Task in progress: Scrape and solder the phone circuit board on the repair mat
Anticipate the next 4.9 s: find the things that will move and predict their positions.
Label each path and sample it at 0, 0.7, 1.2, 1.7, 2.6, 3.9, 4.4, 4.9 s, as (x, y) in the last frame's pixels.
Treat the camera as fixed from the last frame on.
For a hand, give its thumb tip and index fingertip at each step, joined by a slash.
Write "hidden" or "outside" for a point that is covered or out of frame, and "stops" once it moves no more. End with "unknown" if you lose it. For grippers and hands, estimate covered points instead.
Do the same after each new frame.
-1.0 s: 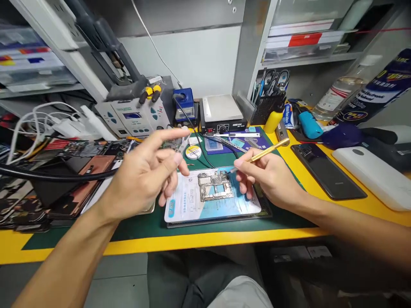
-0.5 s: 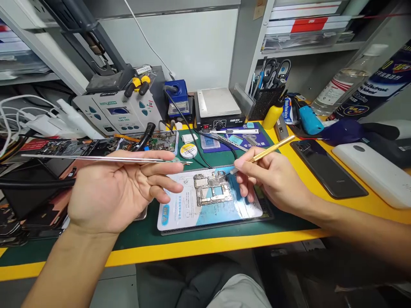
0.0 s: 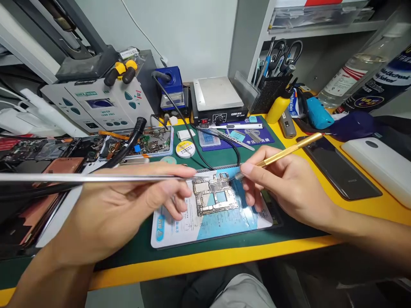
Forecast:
silver metal tweezers: (96, 178) (128, 201) (127, 182) (118, 144) hidden (135, 176) (136, 179) (138, 180)
gold-handled precision knife: (277, 157) (272, 166) (271, 167) (270, 166) (271, 161) (276, 170) (274, 197) (272, 201)
left hand: (187, 185)/(194, 181) (180, 207)/(187, 206) (181, 198)/(190, 199) (173, 172)/(172, 184) unknown
right hand: (221, 177)/(252, 179) (211, 190)/(244, 197) (213, 194)/(247, 198) (216, 199)/(247, 192) (219, 196)/(248, 189) (220, 205)/(246, 204) (221, 210)/(230, 219) (222, 202)/(229, 219)

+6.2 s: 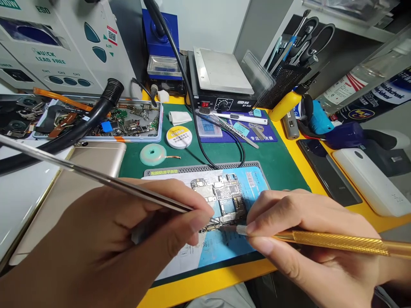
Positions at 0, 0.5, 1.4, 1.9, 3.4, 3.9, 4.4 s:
silver metal tweezers: (109, 181) (107, 178) (108, 178) (108, 178) (107, 169) (103, 163) (103, 164)
gold-handled precision knife: (321, 240) (319, 236) (320, 236) (320, 235) (312, 200) stops
left hand: (225, 216)/(209, 208) (194, 205)/(202, 221) (220, 220)/(207, 209) (191, 205)/(198, 233) (193, 206)/(194, 227) (212, 209)/(197, 216) (196, 200)/(191, 233)
right hand: (239, 230)/(255, 250) (243, 233)/(258, 256) (243, 222)/(256, 253) (239, 215)/(254, 248) (236, 224)/(255, 231) (234, 219)/(248, 229) (238, 218)/(250, 231)

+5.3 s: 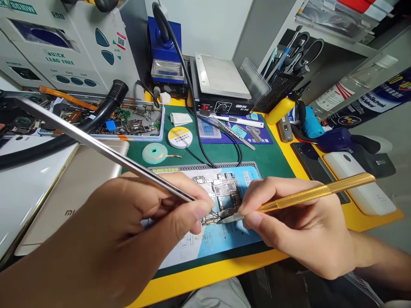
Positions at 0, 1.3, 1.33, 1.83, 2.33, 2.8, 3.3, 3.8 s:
gold-handled precision knife: (302, 198) (304, 198) (303, 199) (305, 200) (307, 201) (309, 202) (309, 269) (307, 270)
left hand: (196, 196)/(200, 228) (196, 194)/(199, 229) (195, 193)/(200, 228) (193, 193)/(197, 227) (198, 194)/(196, 233) (197, 192)/(197, 226) (198, 188)/(200, 227) (202, 187)/(195, 231)
right hand: (232, 211)/(245, 226) (233, 212)/(246, 226) (233, 212)/(245, 227) (235, 213)/(248, 230) (238, 214)/(246, 229) (241, 213)/(246, 227) (238, 256)/(249, 251) (243, 245)/(252, 253)

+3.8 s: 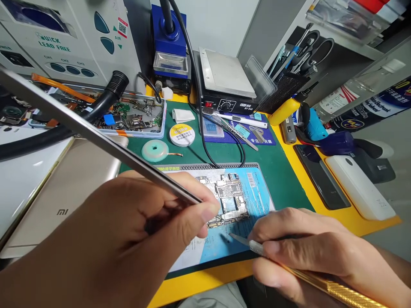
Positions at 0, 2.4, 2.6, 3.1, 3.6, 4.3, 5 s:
silver metal tweezers: (109, 145) (114, 149) (114, 149) (114, 142) (114, 142) (116, 143) (118, 150)
gold-handled precision knife: (318, 281) (312, 276) (319, 247) (319, 208) (311, 202) (313, 200) (304, 195)
left hand: (207, 189)/(197, 234) (204, 205)/(193, 217) (209, 209)/(192, 219) (207, 205)/(196, 219) unknown
right hand: (250, 252)/(256, 259) (232, 249)/(246, 258) (238, 241)/(253, 254) (226, 220)/(243, 232) (223, 220)/(248, 228) (218, 230)/(248, 225) (212, 234)/(249, 224)

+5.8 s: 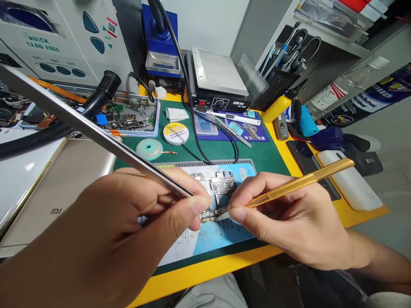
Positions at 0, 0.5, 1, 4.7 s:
gold-handled precision knife: (289, 188) (290, 188) (289, 187) (319, 264)
left hand: (197, 191)/(190, 228) (199, 184)/(191, 228) (211, 203)/(193, 215) unknown
right hand: (204, 225)/(237, 215) (205, 220)/(237, 216) (212, 212)/(237, 214) (231, 234)/(238, 252)

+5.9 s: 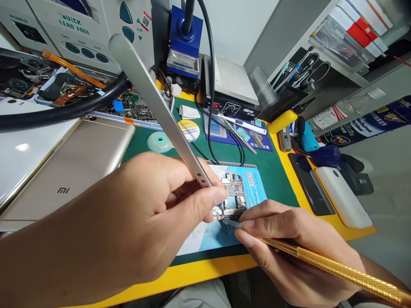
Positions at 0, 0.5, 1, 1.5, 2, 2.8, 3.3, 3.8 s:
silver metal tweezers: (166, 120) (165, 118) (161, 119) (156, 118) (153, 115) (152, 122) (154, 120) (156, 118)
gold-handled precision knife: (315, 259) (311, 256) (312, 253) (317, 224) (317, 213) (309, 207) (308, 205) (311, 209)
left hand: (223, 195)/(201, 224) (224, 187)/(201, 218) (218, 190)/(200, 219) (212, 190)/(192, 219) (224, 195)/(205, 211) (232, 195)/(214, 195) (213, 191)/(204, 224) (215, 189)/(200, 217)
right hand: (233, 238)/(245, 246) (232, 240)/(246, 250) (232, 235)/(246, 246) (231, 228)/(243, 236) (230, 218)/(243, 229) (228, 212)/(242, 225) stops

